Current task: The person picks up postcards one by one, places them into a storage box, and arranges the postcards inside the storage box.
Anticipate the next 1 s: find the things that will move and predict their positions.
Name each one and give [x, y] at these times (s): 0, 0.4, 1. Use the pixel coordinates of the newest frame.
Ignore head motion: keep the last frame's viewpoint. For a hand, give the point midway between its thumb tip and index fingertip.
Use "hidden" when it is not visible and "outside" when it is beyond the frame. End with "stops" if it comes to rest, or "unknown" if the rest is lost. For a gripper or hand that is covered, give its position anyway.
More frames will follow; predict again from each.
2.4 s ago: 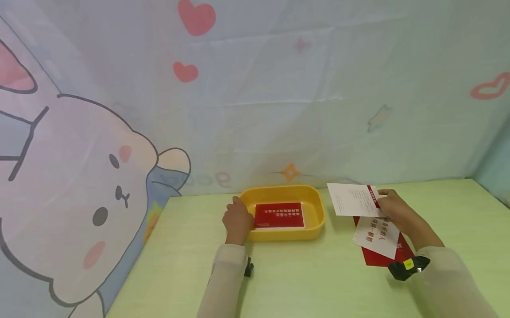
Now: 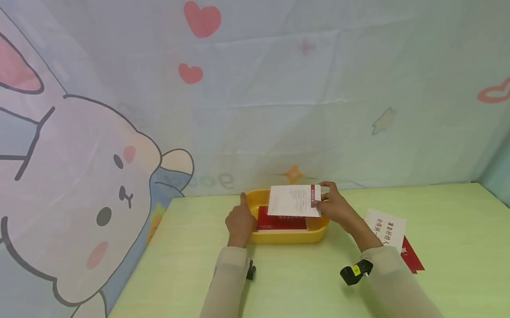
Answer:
white postcard with red stripe: [294, 201] [287, 205] [281, 209]
right hand: [319, 190] [311, 193] [305, 196]

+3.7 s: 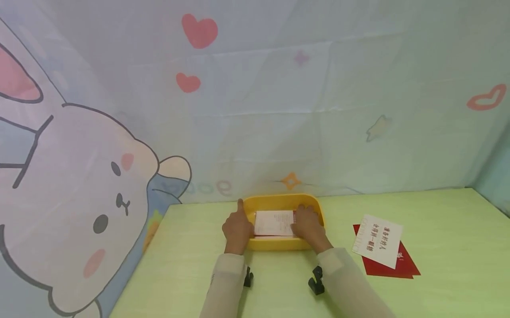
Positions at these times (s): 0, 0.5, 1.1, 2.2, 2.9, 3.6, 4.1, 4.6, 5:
right hand: [302, 214] [302, 214] [301, 214] [300, 213] [297, 205] [308, 195] [336, 197] [360, 207] [374, 220]

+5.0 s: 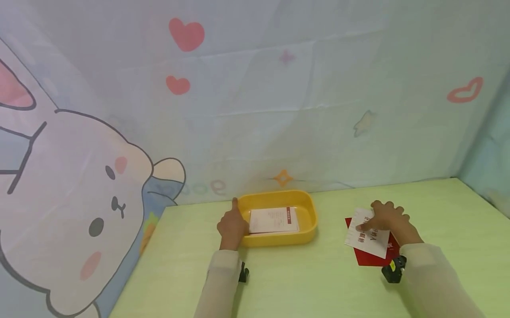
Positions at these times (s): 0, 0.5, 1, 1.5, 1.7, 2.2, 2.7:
right hand: [365, 213] [367, 216] [367, 217] [365, 212] [365, 208] [361, 207] [357, 201]

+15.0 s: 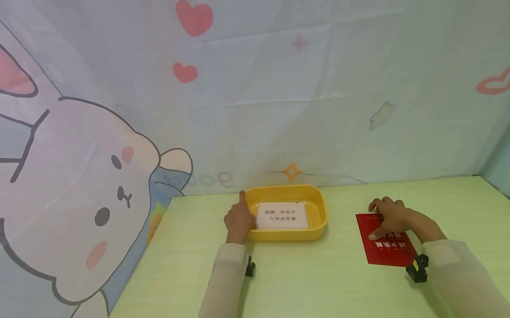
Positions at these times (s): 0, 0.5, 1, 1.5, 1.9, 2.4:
red postcard with white characters: [386, 238] [386, 237] [384, 236] [380, 234] [373, 226] [361, 216]
red postcard with white slogan: hidden hidden [406, 267] [396, 266] [383, 246] [383, 246]
right hand: [369, 218] [371, 216] [371, 213] [371, 204] [364, 194] [359, 188]

